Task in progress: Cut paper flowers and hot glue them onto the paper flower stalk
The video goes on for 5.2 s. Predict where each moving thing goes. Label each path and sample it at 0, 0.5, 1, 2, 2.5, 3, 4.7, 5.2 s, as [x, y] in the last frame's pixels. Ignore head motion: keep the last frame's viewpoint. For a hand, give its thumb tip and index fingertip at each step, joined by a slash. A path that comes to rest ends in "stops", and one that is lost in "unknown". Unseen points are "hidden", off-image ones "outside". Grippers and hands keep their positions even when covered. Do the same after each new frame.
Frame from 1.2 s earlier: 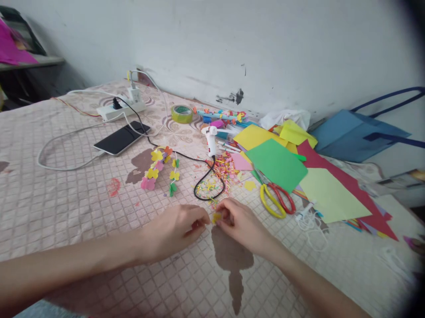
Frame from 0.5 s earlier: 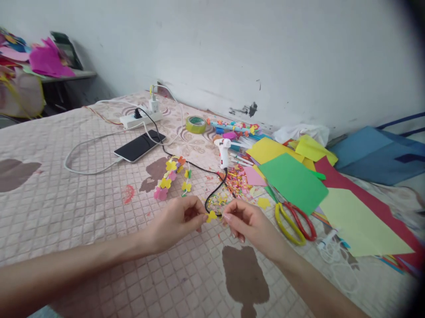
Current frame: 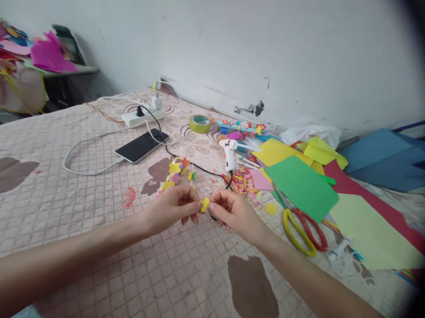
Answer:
small yellow paper flower: [205, 205] [189, 177] [186, 174] [188, 174] [188, 174] [188, 175] [193, 186] [191, 185]
white hot glue gun: [229, 151] [229, 151] [233, 141] [240, 181] [240, 182] [240, 181] [247, 185] [244, 186]
left hand: [207, 205]/[200, 209] [190, 181]/[186, 182] [184, 177]/[180, 176] [178, 180]/[187, 181] [179, 181]/[189, 182] [178, 182]/[188, 182] [182, 190]/[191, 189] [182, 190]/[190, 189]
right hand: [208, 207]/[210, 210] [230, 162]/[236, 161] [227, 150]/[230, 158] [234, 192]/[244, 214] [234, 194]/[243, 212] [234, 194]/[244, 212] [241, 198]/[251, 220] [238, 197]/[245, 217]

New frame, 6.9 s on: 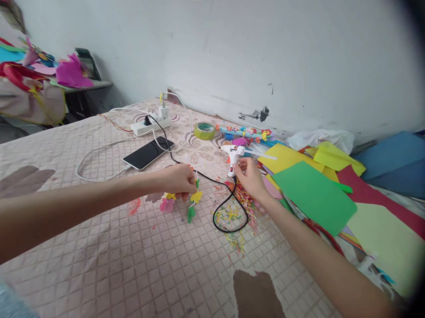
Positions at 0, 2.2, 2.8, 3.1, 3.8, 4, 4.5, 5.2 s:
right hand: [234, 165]/[238, 163] [234, 180]/[234, 172] [205, 201]/[201, 200] [203, 202]/[199, 201] [204, 198]/[200, 194] [202, 195]/[200, 196] [199, 196]/[201, 198] [197, 199]/[199, 200]

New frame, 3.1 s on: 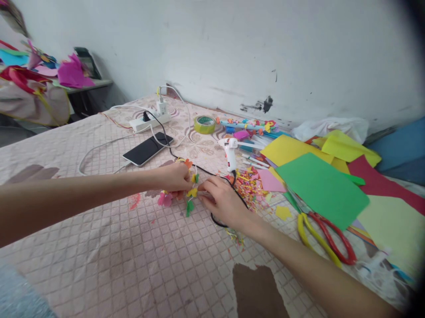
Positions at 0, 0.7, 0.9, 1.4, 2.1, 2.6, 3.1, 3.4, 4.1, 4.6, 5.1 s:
left hand: [191, 189]/[183, 195] [189, 188]/[182, 198] [190, 189]/[182, 197] [190, 189]/[182, 198] [189, 191]/[183, 199] [181, 190]/[177, 198] [182, 206]/[188, 193] [184, 207]/[189, 193] [183, 209]/[190, 200] stops

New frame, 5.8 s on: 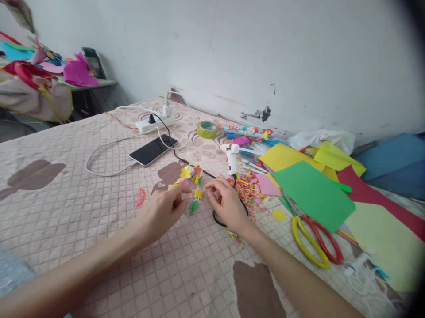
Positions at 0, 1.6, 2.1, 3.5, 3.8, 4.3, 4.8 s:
left hand: [186, 200]/[190, 193] [195, 191]/[196, 195] [193, 192]/[193, 196] [198, 191]/[197, 193] [191, 179]/[191, 182] [178, 162]/[178, 163] [171, 154]/[171, 156]
right hand: [211, 194]/[204, 190] [207, 194]/[202, 192] [207, 194]/[202, 193] [206, 195]/[204, 195] [210, 191]/[207, 190] [226, 172]/[227, 176] [206, 172]/[206, 177]

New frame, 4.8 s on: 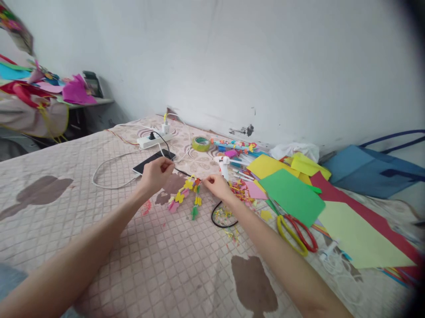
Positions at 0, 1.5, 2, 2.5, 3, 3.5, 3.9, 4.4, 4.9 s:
small yellow paper flower: [196, 188] [195, 188] [202, 182] [220, 181] [220, 183] [221, 185] [221, 186] [220, 182] [237, 172]
stalk with green and yellow paper flowers: [197, 201] [197, 200] [198, 194] [214, 192] [214, 193] [215, 194] [215, 196] [216, 191] [227, 181]
left hand: [174, 166]/[173, 168] [177, 172]/[178, 174] [177, 171]/[178, 172] [223, 169]/[229, 170] [222, 166]/[221, 171] [225, 169]/[224, 174] [226, 170]/[223, 175] [225, 169]/[221, 175] [221, 168]/[223, 166]
right hand: [203, 181]/[204, 186] [198, 182]/[202, 186] [208, 176]/[211, 179] [224, 175]/[227, 178] [223, 175]/[227, 178] [224, 177]/[226, 180] [224, 177]/[227, 181] [222, 177]/[223, 178] [241, 165]/[243, 167]

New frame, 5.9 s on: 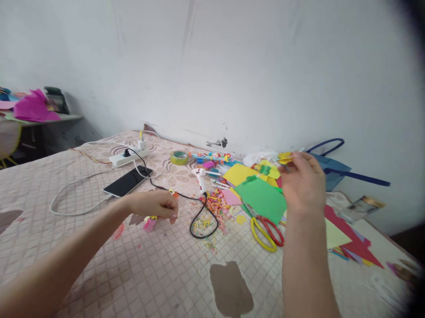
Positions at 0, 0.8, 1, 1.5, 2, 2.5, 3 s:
small yellow paper flower: [285, 158] [233, 172] [228, 178] [222, 181] [217, 183] [211, 196] [212, 195]
stalk with green and yellow paper flowers: [266, 170] [219, 186] [223, 192] [216, 195] [212, 197] [210, 204] [207, 208]
stalk with pink, yellow and orange paper flowers: [152, 220] [152, 220] [152, 220] [157, 214] [157, 211] [172, 193] [181, 187]
left hand: [176, 218]/[171, 227] [171, 185]/[167, 184] [167, 186]/[163, 186] [175, 199]/[173, 185] [174, 197]/[173, 184] [182, 189]/[185, 169] [185, 195]/[190, 177]
right hand: [293, 154]/[298, 157] [239, 165]/[242, 166] [234, 169]/[237, 170] [227, 172]/[229, 174] [222, 174]/[223, 175] [209, 181]/[209, 183] [201, 189]/[199, 192]

